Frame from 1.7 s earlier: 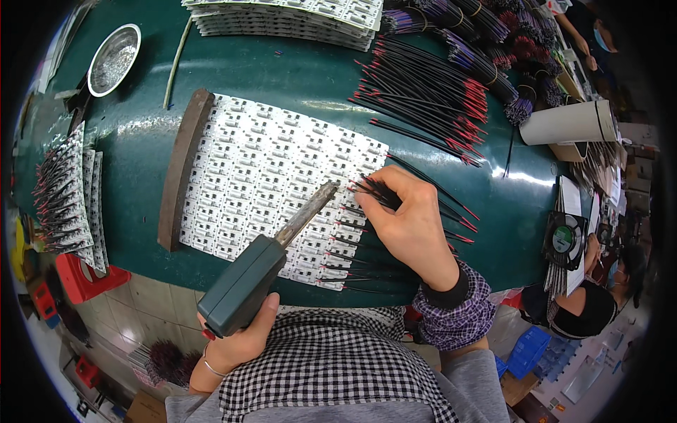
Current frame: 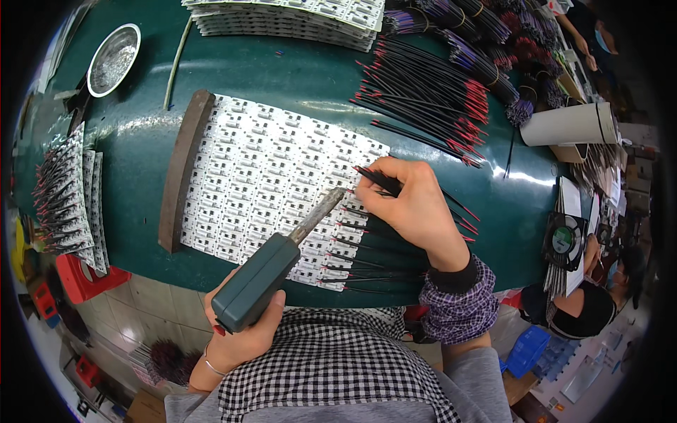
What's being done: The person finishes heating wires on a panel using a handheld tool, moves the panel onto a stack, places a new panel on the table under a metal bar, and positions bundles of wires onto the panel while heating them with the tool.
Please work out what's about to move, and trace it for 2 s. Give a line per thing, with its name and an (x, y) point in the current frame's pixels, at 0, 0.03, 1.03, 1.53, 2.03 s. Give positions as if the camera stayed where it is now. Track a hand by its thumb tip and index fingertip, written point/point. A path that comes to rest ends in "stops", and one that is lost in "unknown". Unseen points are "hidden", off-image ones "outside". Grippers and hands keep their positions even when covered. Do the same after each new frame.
dark green soldering gun: (264, 273) (265, 272) (47, 330) hidden (165, 224)
small bunch of black wires with red tips: (385, 183) (386, 183) (375, 181) (523, 234) (425, 163)
left hand: (279, 298)/(272, 277) (280, 299)/(272, 278) (90, 341)/(49, 318) unknown
right hand: (366, 187)/(372, 184) (366, 187)/(372, 184) (358, 184)/(366, 182) (547, 223)/(549, 211) (417, 177)/(417, 154)

